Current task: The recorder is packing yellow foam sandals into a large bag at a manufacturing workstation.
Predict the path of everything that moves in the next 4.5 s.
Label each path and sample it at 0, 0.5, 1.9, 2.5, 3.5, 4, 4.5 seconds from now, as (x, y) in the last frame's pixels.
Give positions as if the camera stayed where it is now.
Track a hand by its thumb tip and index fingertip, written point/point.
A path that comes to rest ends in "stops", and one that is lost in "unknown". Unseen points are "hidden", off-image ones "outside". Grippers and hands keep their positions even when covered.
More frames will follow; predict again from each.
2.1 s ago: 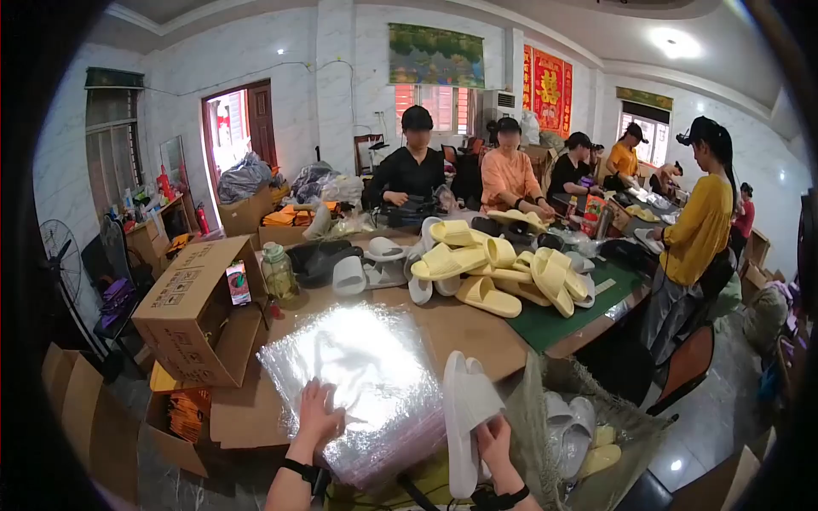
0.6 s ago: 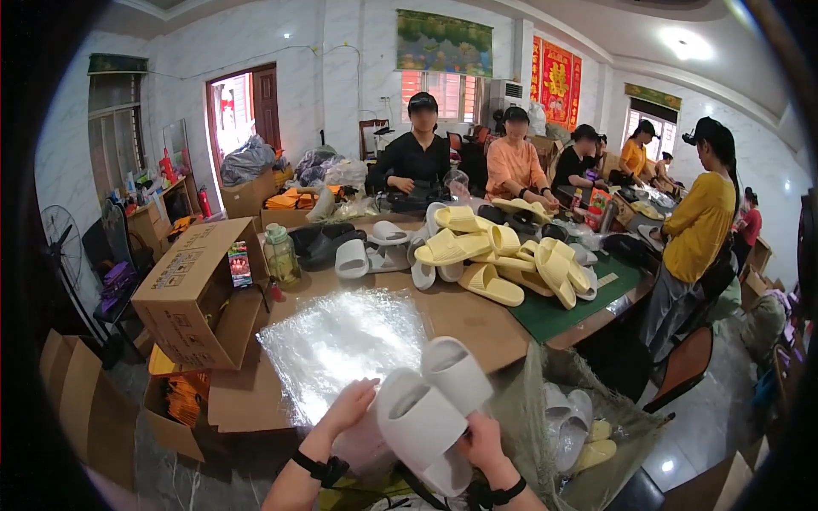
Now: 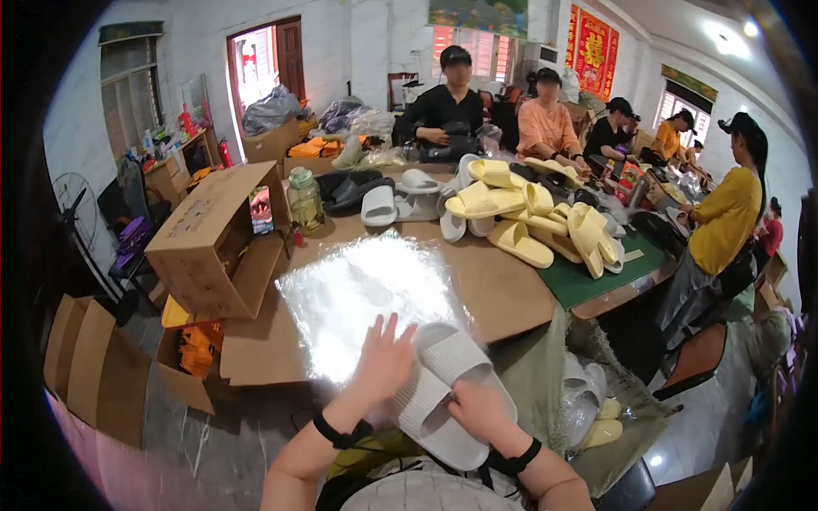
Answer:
pair of white foam sandals: (450, 393) (403, 331) (396, 328) (395, 329) (598, 406) (588, 408) (590, 388)
clear plastic bag: (377, 319) (390, 327) (381, 327) (382, 328) (597, 409) (587, 409) (589, 391)
left hand: (407, 351)/(409, 327) (445, 399)/(451, 370) (352, 333)/(345, 311) (357, 336)/(349, 310) (358, 336)/(347, 314) (356, 341)/(342, 321) (364, 340)/(348, 316)
right hand: (448, 401)/(458, 393) (410, 354)/(410, 341) (390, 323)/(410, 327) (394, 327)/(403, 326) (611, 409)/(616, 409) (584, 429)/(583, 436) (634, 329)/(639, 318)

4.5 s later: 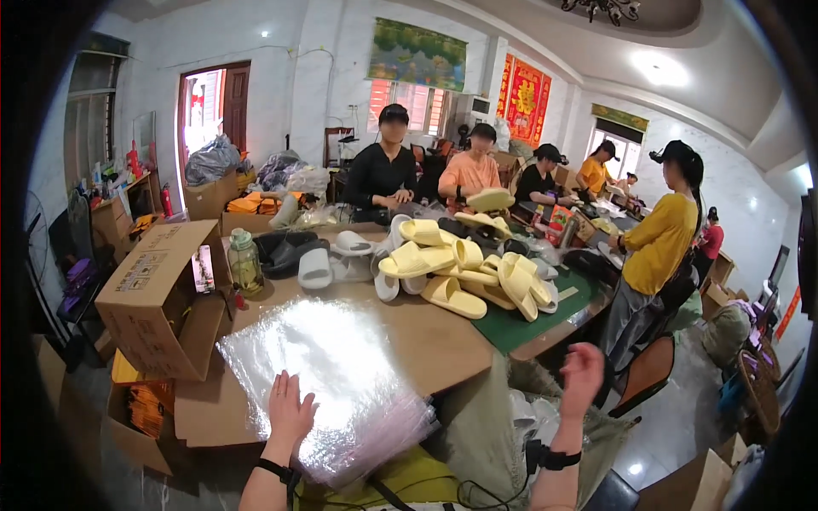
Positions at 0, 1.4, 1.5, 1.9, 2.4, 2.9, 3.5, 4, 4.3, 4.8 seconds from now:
pair of yellow foam sandals: (524, 284) (500, 279) (496, 282) (374, 332) (352, 362) (356, 365) (331, 371) (339, 394) (343, 392) (546, 396)
right hand: (571, 363)/(574, 353) (502, 285)/(502, 285) (499, 286)/(498, 284) (365, 337)/(368, 340) (352, 374)/(356, 364) (370, 359)/(372, 357) (337, 369)/(340, 361) (336, 389)/(344, 385) (339, 393)/(349, 390) (493, 410)/(494, 402)

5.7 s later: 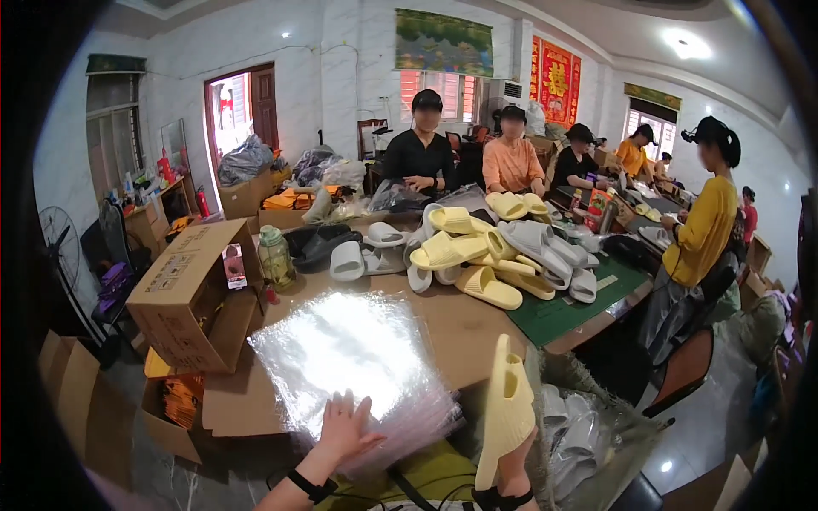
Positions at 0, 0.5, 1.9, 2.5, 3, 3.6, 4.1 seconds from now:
pair of yellow foam sandals: (506, 411) (476, 408) (425, 436) (410, 426) (391, 382) stops
clear plastic bag: (354, 370) (349, 368) (344, 370) (357, 376) (366, 378) (371, 385) (375, 385)
left hand: (381, 436)/(365, 400) (380, 422)/(368, 391) (366, 396)/(372, 389) (411, 429)/(421, 413) (439, 465)/(444, 447) (340, 395)/(326, 370) (345, 397)/(330, 373)
right hand: (507, 416)/(506, 402) (478, 421)/(483, 406) (426, 443)/(437, 442) (415, 433)/(418, 428) (394, 395)/(395, 379) (437, 505)/(416, 496) (463, 441)/(449, 429)

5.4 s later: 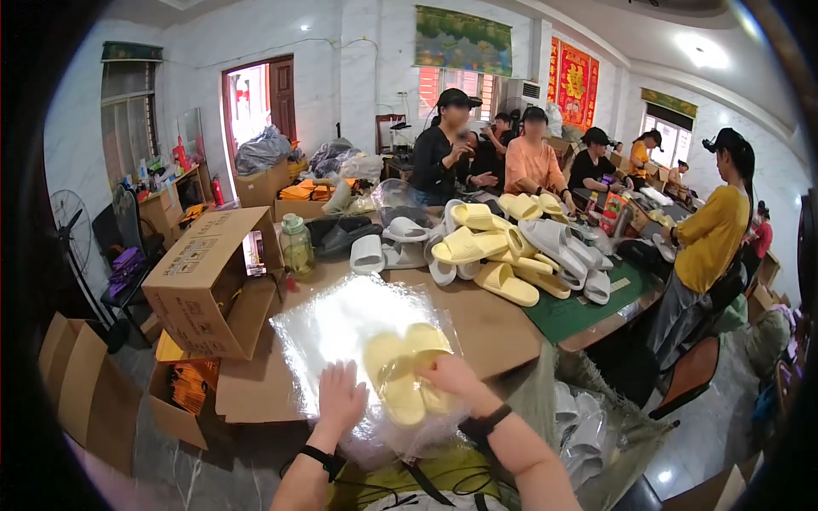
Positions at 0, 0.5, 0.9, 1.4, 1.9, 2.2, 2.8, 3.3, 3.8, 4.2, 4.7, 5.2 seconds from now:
pair of yellow foam sandals: (410, 370) (408, 367) (433, 385) (629, 394) (565, 395) (555, 401) (555, 413) hidden hidden hidden hidden hidden
clear plastic bag: (396, 370) (401, 367) (428, 387) (629, 394) (577, 408) (571, 417) (568, 424) hidden hidden hidden hidden hidden
right hand: (414, 375)/(433, 374) (407, 365)/(417, 365) (437, 386)/(445, 387) (632, 402)/(636, 403) (548, 391)/(550, 390) (541, 388)/(534, 389) (541, 414)/(548, 409) (545, 404)/(546, 401) (563, 385)/(562, 378) (522, 327)/(522, 318) (496, 316)/(503, 296) (491, 315)/(501, 295)

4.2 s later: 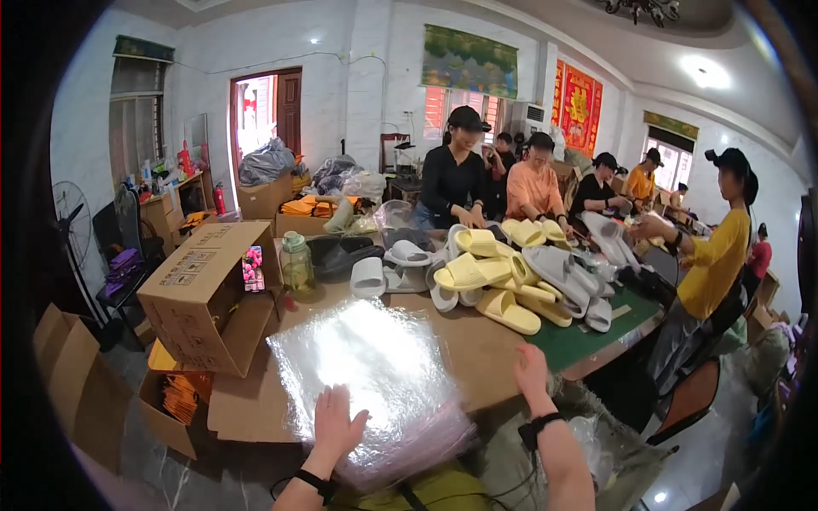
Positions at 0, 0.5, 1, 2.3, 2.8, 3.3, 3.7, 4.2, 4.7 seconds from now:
pair of yellow foam sandals: (518, 309) (518, 309) (510, 308) (489, 356) (492, 376) (477, 372) (420, 406) (498, 418) (497, 422)
left hand: (366, 413)/(343, 386) (363, 412)/(340, 385) (361, 417)/(338, 389) (364, 413)/(342, 387) (365, 412)/(342, 385) (364, 410)/(341, 385) (362, 413)/(344, 392) (365, 427)/(350, 393) (386, 434)/(381, 405)
right hand: (522, 351)/(521, 342) (495, 339)/(503, 319) (490, 337)/(500, 318) (492, 356)/(502, 333) (494, 371)/(505, 369) (487, 367)/(495, 368) (411, 402)/(422, 401) (506, 418)/(511, 418) (510, 420)/(511, 418)

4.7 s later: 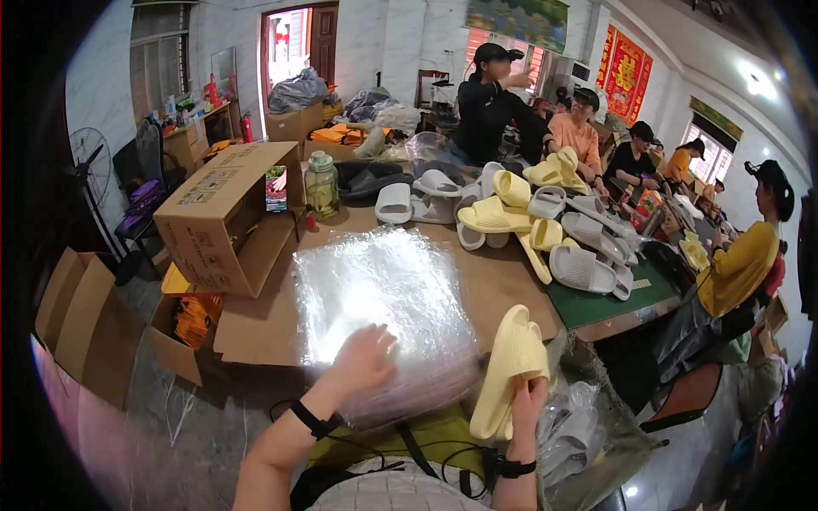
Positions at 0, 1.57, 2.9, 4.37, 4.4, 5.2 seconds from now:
pair of yellow foam sandals: (511, 370) (491, 376) (459, 384) (410, 326) (410, 324) (440, 353)
clear plastic bag: (381, 313) (378, 309) (375, 309) (397, 330) (398, 329) (441, 357)
left hand: (395, 369)/(394, 337) (399, 363)/(401, 344) (405, 349)/(409, 337) (363, 332)/(349, 305) stops
right hand: (519, 373)/(520, 372) (497, 383)/(501, 378) (452, 393)/(464, 390) (438, 328)/(444, 326) (429, 317)/(438, 314) (445, 351)/(456, 354)

